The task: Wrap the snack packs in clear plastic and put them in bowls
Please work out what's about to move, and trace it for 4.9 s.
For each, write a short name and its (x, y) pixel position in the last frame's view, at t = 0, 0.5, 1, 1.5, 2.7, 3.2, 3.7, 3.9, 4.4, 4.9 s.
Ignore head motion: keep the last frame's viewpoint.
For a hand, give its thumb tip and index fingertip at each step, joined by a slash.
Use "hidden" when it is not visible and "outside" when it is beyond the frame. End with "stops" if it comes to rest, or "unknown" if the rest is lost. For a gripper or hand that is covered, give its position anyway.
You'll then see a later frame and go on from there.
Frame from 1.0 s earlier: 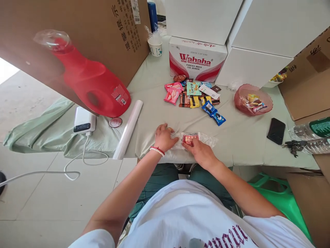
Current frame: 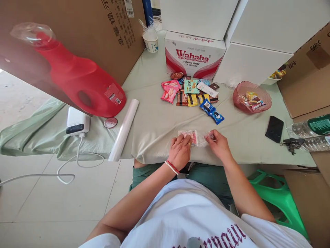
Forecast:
red-brown snack pack in clear plastic: (190, 138) (182, 138) (207, 121) hidden (245, 92) stops
clear plastic sheet: (230, 84) (230, 84) (230, 84) (230, 84) (198, 134) (188, 143) (204, 140) (219, 137) (222, 144) (203, 147)
clear plastic sheet: hidden hidden hidden hidden (196, 135) (182, 142) (173, 138) (193, 128) (223, 111) (223, 111)
left hand: (187, 147)/(193, 140) (162, 152)/(168, 152) (170, 144)/(173, 141) (169, 145)/(174, 139) (185, 135)/(181, 124) (179, 133)/(180, 134) (176, 138)/(173, 133) (198, 131)/(194, 123) (226, 138)/(219, 123) (202, 140)/(199, 139)
right hand: (205, 136)/(206, 137) (174, 148)/(177, 138) (215, 125)/(209, 121) unknown

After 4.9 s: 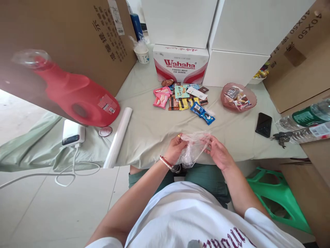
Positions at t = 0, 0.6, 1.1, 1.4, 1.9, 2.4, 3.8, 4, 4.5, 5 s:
blue snack packs: (203, 113) (203, 113) (203, 113) (203, 113) (203, 113) (203, 113) (179, 135) (175, 140) stops
clear plastic sheet: (193, 147) (190, 151) (183, 144) (180, 146) (178, 140) (181, 139) (177, 143) stops
left hand: (191, 140)/(189, 140) (189, 147)/(181, 138) (161, 133)/(163, 143) (158, 133)/(157, 141) (166, 144)/(164, 133) (160, 140)/(161, 130) (167, 147)/(161, 131) (167, 147)/(161, 131) (167, 148)/(161, 132) (158, 149)/(161, 136)
right hand: (211, 139)/(205, 136) (197, 137)/(198, 138) (204, 138)/(206, 139) (204, 130)/(205, 133) (192, 147)/(192, 133) (211, 129)/(210, 125) (182, 140)/(180, 129) (177, 147)/(173, 134) (178, 146)/(172, 136) (182, 150)/(178, 136)

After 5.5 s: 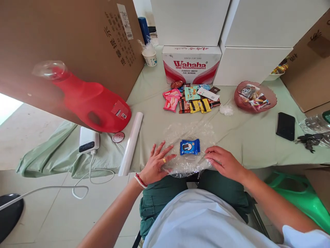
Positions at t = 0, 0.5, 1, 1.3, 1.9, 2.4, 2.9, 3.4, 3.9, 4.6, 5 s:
blue snack packs: (190, 147) (190, 147) (183, 145) (185, 144) (189, 143) (191, 139) (216, 121) (232, 108) (247, 96) stops
clear plastic sheet: (189, 148) (190, 138) (183, 143) (189, 145) (195, 146) (190, 140) (215, 121) (231, 108) (247, 96) stops
clear plastic sheet: (226, 110) (226, 110) (226, 110) (226, 110) (226, 110) (226, 110) (226, 110) (226, 110) (231, 108) (220, 120) (200, 153)
left hand: (168, 167)/(175, 156) (171, 138)/(166, 131) (169, 139)/(168, 139) (175, 140)/(175, 141) (191, 155)/(195, 141) (176, 164)/(182, 154) (171, 151)/(173, 146) (170, 152)/(173, 145) (171, 152)/(173, 146) (167, 165)/(170, 162) (199, 149)/(197, 151)
right hand: (209, 159)/(204, 159) (201, 127)/(201, 122) (184, 141)/(180, 139) (191, 155)/(183, 149) (211, 149)/(211, 146) (175, 146)/(178, 139) (223, 121)/(219, 117) unknown

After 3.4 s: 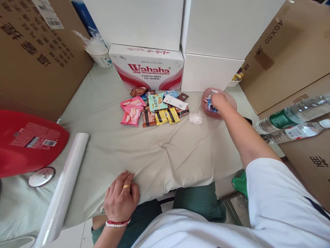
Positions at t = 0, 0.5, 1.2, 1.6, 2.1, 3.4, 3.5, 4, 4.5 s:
blue snack packs: (199, 120) (212, 105) stops
clear plastic sheet: (198, 120) (212, 105) stops
clear plastic sheet: (195, 118) (199, 118) (187, 134) (164, 183) (160, 184) (157, 190) (157, 192) (170, 193) (170, 174)
left hand: (132, 182)/(135, 173) (132, 182)/(135, 174) (120, 211)/(127, 202) (162, 181)/(162, 179) (162, 186)/(159, 181) (159, 199)/(151, 173) (156, 198)/(151, 171) (147, 190)/(139, 187) (134, 182)/(130, 183)

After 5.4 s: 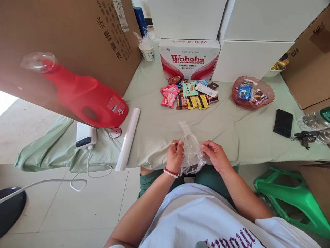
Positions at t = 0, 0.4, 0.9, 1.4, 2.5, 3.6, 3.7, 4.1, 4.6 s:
clear plastic sheet: (191, 149) (191, 146) (193, 145) (195, 146) (189, 131) (188, 132) (189, 132) (192, 133) (194, 134)
left hand: (183, 140)/(182, 145) (171, 134)/(170, 138) (177, 147)/(175, 145) (185, 133)/(182, 138) (183, 134)/(178, 123) (180, 136)/(175, 125) (180, 137)/(175, 125) (180, 138)/(174, 126) (181, 140)/(175, 127)
right hand: (200, 145)/(200, 149) (214, 141)/(215, 139) (204, 124)/(203, 128) (206, 127)/(207, 130) (197, 132)/(204, 123) (209, 134)/(212, 135) (209, 136)/(212, 137) (212, 152)/(216, 151) (218, 136)/(220, 137)

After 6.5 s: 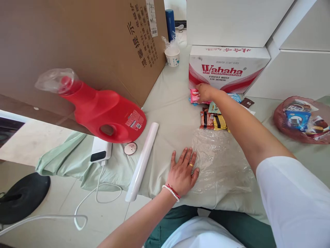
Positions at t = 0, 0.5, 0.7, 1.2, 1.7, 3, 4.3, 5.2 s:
pink snack packs: (196, 96) (194, 104) (193, 107) (234, 120) (281, 163) (268, 183) (229, 166) (223, 160)
clear plastic sheet: (222, 162) (222, 162) (222, 162) (222, 162) (222, 162) (222, 162) (223, 161) (220, 152)

